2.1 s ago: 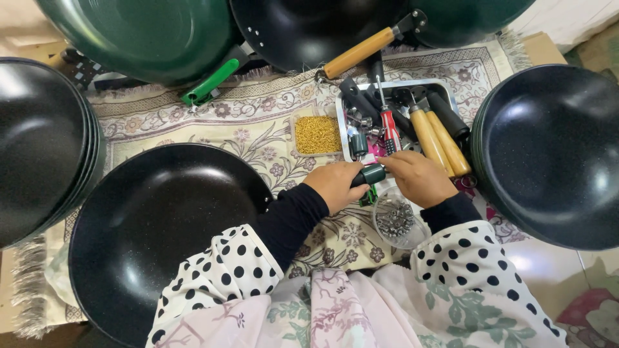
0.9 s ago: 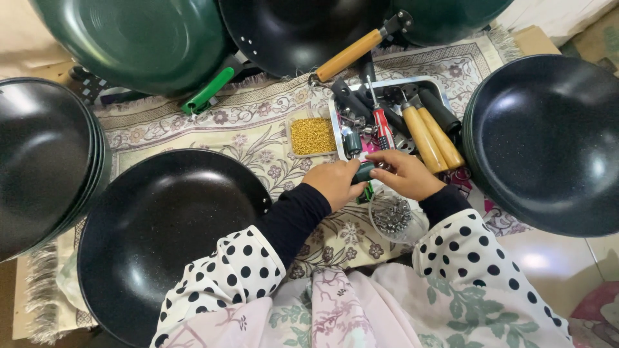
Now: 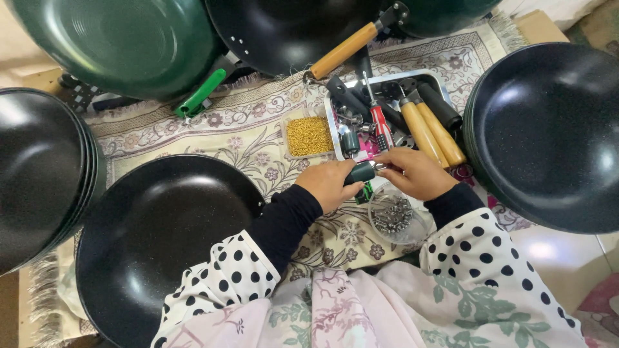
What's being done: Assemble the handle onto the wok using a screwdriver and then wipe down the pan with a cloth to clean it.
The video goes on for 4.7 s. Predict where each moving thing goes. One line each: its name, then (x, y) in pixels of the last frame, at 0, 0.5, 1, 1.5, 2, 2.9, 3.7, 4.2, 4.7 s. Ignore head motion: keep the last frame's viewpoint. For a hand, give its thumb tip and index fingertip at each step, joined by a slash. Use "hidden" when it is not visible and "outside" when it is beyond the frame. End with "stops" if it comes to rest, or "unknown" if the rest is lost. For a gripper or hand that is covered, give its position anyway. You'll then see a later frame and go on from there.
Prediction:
metal hanging ring screw: (379, 167) (380, 170) (384, 168) (387, 177) (385, 176) (385, 176) (385, 175) (384, 174) (384, 180)
left hand: (363, 183)/(356, 165) (363, 189)/(357, 168) (365, 186)/(359, 166) (369, 193)/(363, 172) stops
right hand: (377, 172)/(375, 160) (377, 166)/(379, 170) (386, 170)/(383, 156) (385, 178)/(388, 169) (384, 168)/(378, 163) (386, 178)/(386, 168) (386, 185)/(386, 166) (388, 176)/(383, 162) (383, 180)/(384, 172)

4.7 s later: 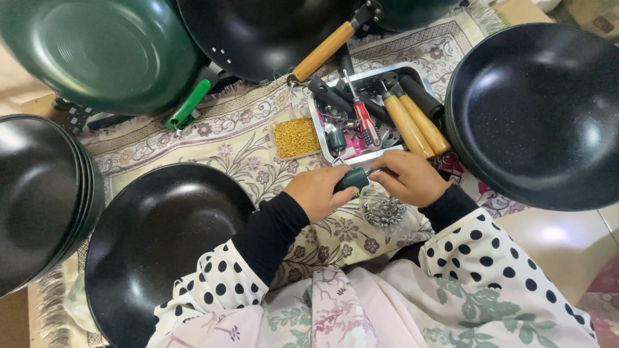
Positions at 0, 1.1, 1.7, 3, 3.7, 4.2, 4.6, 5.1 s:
right hand: (371, 175)/(372, 167) (373, 176)/(370, 162) (370, 162)/(377, 177) (372, 166)/(375, 180) (379, 180)/(377, 167) (371, 170)/(377, 178) (373, 169)/(372, 170) (379, 182)/(375, 170)

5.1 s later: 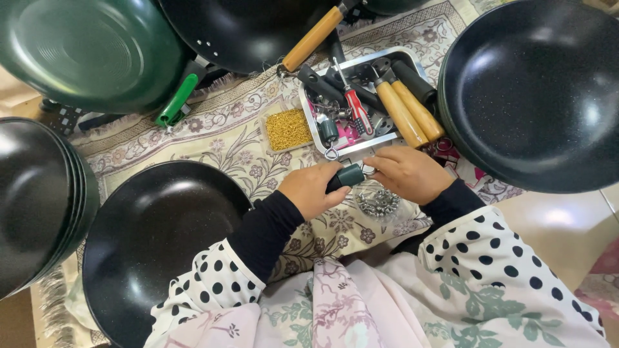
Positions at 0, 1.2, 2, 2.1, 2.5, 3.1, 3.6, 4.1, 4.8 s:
metal hanging ring screw: (368, 168) (369, 169) (367, 170) (368, 169) (367, 162) (373, 164) (344, 199) (344, 201) (350, 194)
left hand: (347, 188)/(342, 167) (347, 189)/(342, 166) (348, 194)/(342, 170) (348, 192)/(342, 169) (319, 196)/(312, 168) (238, 289)/(237, 257) (250, 309)/(243, 282) (245, 293)/(251, 285) (254, 296)/(256, 270)
right hand: (372, 172)/(367, 160) (374, 174)/(372, 159) (366, 163)/(371, 170) (365, 162)/(372, 171) (367, 153)/(369, 163) (369, 177)/(376, 156) (350, 212)/(364, 182) (316, 280)/(310, 269) (302, 303)/(295, 289)

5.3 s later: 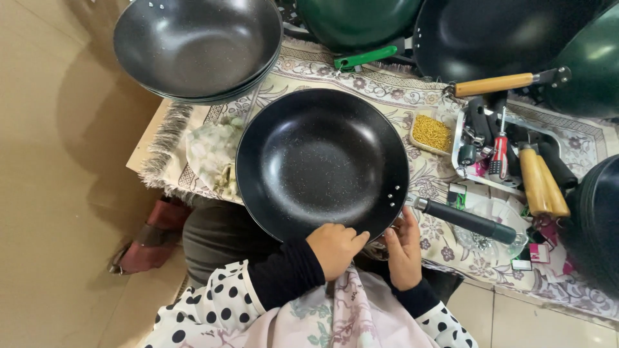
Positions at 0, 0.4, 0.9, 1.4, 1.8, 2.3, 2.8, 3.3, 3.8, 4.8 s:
black speckled wok with dark handle: (322, 168) (320, 167) (327, 154) (306, 149) (298, 146) stops
metal hanging ring screw: (521, 239) (521, 234) (528, 243) (506, 229) hidden hidden hidden hidden hidden hidden
small gold safety pin: hidden hidden hidden hidden hidden hidden hidden (465, 115) (459, 138) (409, 222)
left hand: (351, 249)/(366, 234) (355, 244)/(368, 233) (354, 239)/(367, 226) (336, 235)/(349, 218) (352, 228)/(361, 203) (416, 173)/(414, 161) (420, 163)/(415, 159) (427, 136)/(436, 129) (449, 151)/(458, 144) (398, 230)/(401, 214)
right hand: (390, 231)/(404, 206) (390, 231)/(410, 207) (413, 237)/(413, 223) (479, 252)/(477, 243) (500, 206)/(497, 201) (435, 145)/(436, 143) (431, 141)/(437, 141) (467, 119)/(467, 115) (466, 133)/(463, 135) (417, 224)/(417, 227)

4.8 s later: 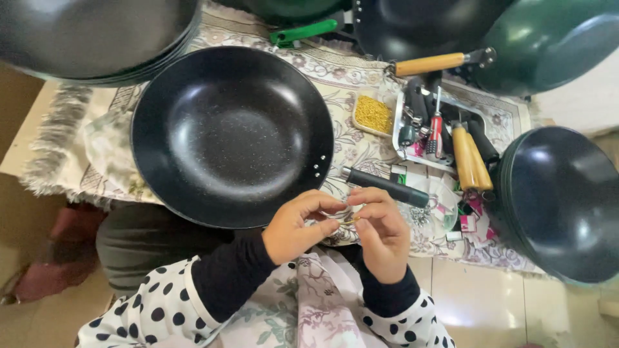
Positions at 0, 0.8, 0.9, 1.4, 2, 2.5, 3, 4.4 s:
small gold safety pin: (349, 215) (369, 244) hidden hidden hidden hidden hidden (366, 225)
black, green and white paper tag: (457, 226) (457, 226) (457, 226) (457, 226) (454, 223) (466, 241) (349, 238) (327, 234)
left hand: (339, 223)/(341, 205) (364, 252)/(359, 254) (360, 252)/(354, 255) (375, 257)/(370, 256) (395, 277)/(404, 261) (387, 253)/(392, 248) (347, 233)/(346, 228) (318, 235)/(321, 213)
right hand: (357, 217)/(356, 220) (381, 258)/(377, 239) (369, 261)/(365, 241) (381, 261)/(372, 247) (447, 232)/(465, 232) (478, 256)/(484, 259) (352, 243)/(352, 241) (373, 230)/(370, 227)

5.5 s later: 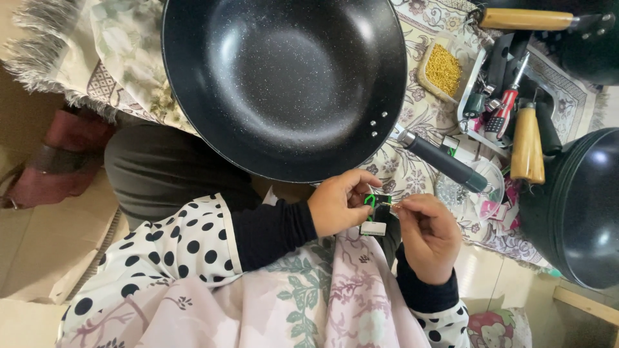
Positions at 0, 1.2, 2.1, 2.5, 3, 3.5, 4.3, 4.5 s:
small gold safety pin: (393, 204) (387, 200) (380, 200) (385, 209) hidden hidden hidden hidden
black, green and white paper tag: (375, 214) (376, 214) (372, 220) (373, 227) (395, 218) (423, 226) (475, 245) (478, 242)
left hand: (368, 210)/(379, 184) (369, 210)/(379, 185) (371, 213)/(381, 188) (373, 215)/(382, 210) (390, 215)/(394, 211) (431, 224)/(432, 224) (478, 240)/(487, 242) (482, 242)/(492, 241)
right hand: (400, 208)/(404, 203) (395, 205)/(400, 200) (384, 204)/(383, 196) (389, 215)/(392, 205) (402, 220)/(404, 209) (419, 227)/(421, 220) (468, 241)/(474, 238) (476, 242)/(477, 240)

